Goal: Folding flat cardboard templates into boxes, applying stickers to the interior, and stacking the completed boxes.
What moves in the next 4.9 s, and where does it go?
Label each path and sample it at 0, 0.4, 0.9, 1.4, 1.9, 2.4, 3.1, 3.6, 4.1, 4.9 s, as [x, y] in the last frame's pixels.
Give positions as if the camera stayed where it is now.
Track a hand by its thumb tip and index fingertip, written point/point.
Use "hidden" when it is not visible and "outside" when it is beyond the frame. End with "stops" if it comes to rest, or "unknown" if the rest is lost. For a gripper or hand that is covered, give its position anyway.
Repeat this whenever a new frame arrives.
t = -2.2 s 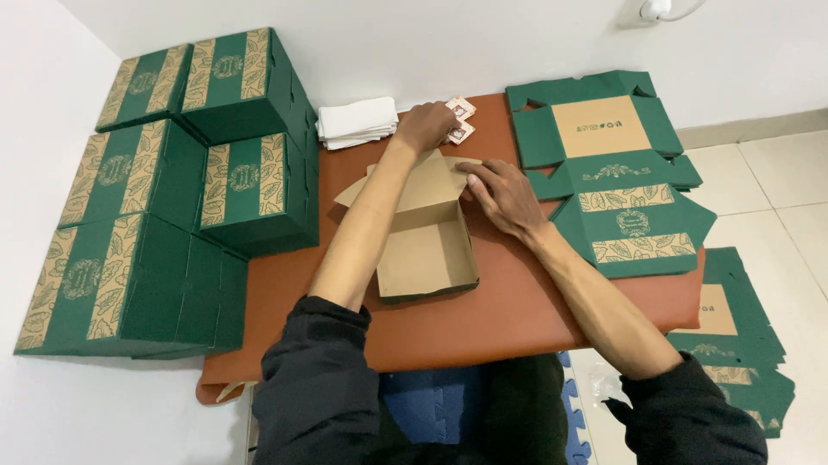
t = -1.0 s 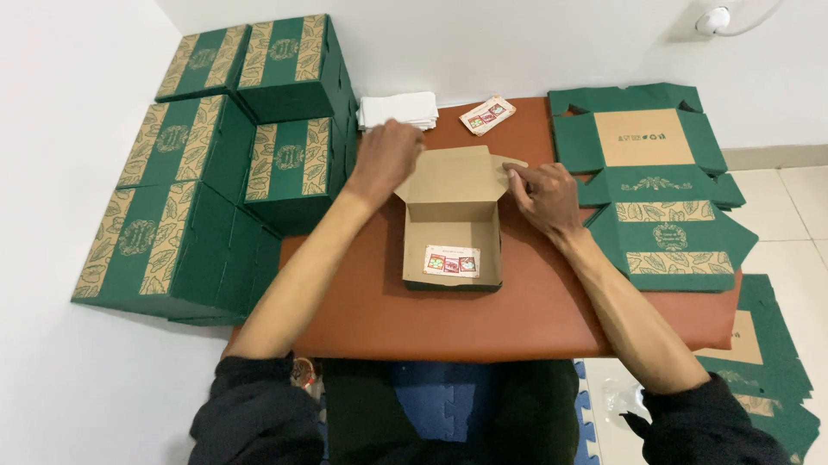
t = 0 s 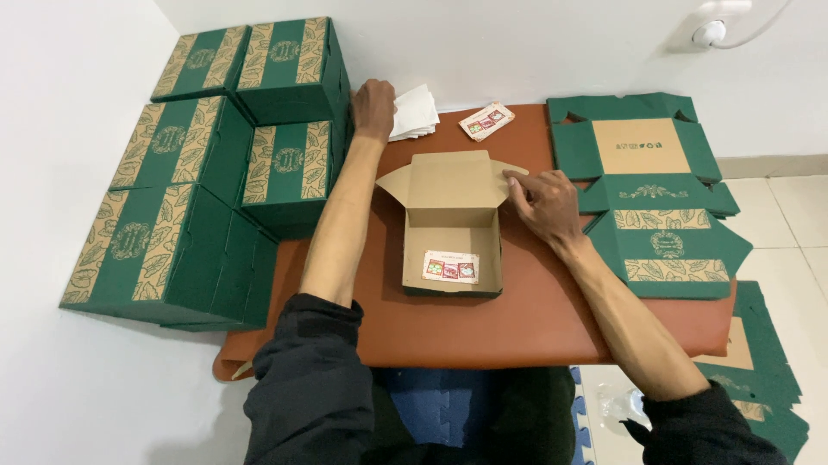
green cardboard box with tan leaf bands: [452, 242] [452, 242] [452, 242] [449, 234] [455, 208] [455, 205] [460, 207] [455, 206] stops
white paper sheet: [408, 108] [408, 92] [434, 153] [446, 229] [446, 229] [446, 229] [446, 229] [446, 229] hidden hidden
left hand: [388, 105]/[387, 107] [393, 81]/[388, 87] [435, 148]/[440, 118] [415, 153]/[410, 125] [402, 158]/[388, 127] [407, 165]/[407, 152] [423, 202]/[426, 174] [436, 205]/[434, 178] [439, 218]/[432, 184] [430, 218]/[432, 178]
right hand: [515, 180]/[507, 173] [512, 179]/[507, 172] [512, 179]/[506, 171] [516, 171]/[510, 159] [524, 164]/[551, 135] [515, 169]/[523, 162] [500, 189]/[489, 176] [492, 201]/[486, 184] [488, 207]/[485, 186] [503, 201]/[489, 175]

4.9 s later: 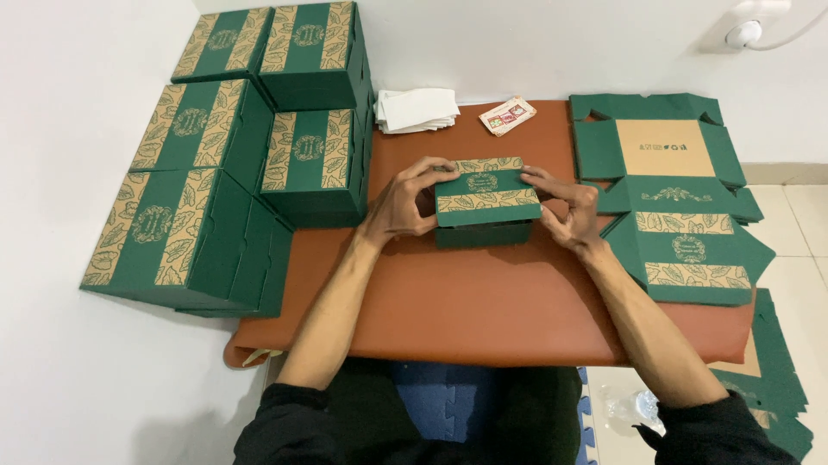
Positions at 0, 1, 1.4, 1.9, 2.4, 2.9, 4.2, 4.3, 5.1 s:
green cardboard box with tan leaf bands: [485, 199] [483, 199] [481, 198] [480, 201] [479, 201] [478, 202] [479, 194] [477, 192] [304, 124]
left hand: [456, 215]/[461, 175] [456, 210]/[461, 169] [453, 209]/[460, 170] [448, 226]/[461, 174] [464, 226]/[479, 196] [467, 240]/[482, 204] [461, 238]/[465, 168] [463, 236]/[463, 164] [349, 132]/[280, 126]
right hand: [533, 201]/[520, 175] [534, 193]/[528, 172] [525, 204]/[523, 186] [506, 220]/[496, 192] [501, 219]/[499, 200] [487, 234]/[486, 209] [502, 210]/[489, 188] [504, 206]/[492, 175] [518, 202]/[526, 157]

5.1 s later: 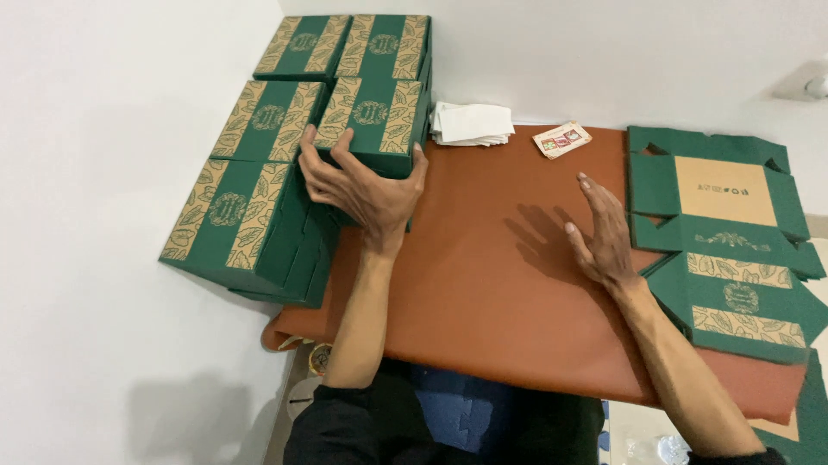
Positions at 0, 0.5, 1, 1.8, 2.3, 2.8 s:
flat green cardboard box template: [728, 239] [728, 239] [728, 239] [725, 243] [728, 242] [740, 222]
left hand: [414, 136]/[352, 123] [453, 166]/[445, 161] [453, 179]/[432, 145] [499, 219]/[505, 193] stops
right hand: [568, 224]/[583, 180] [570, 215]/[581, 179] [571, 215]/[583, 178] [627, 212]/[654, 203] [657, 198]/[668, 215] [706, 182]/[705, 204]

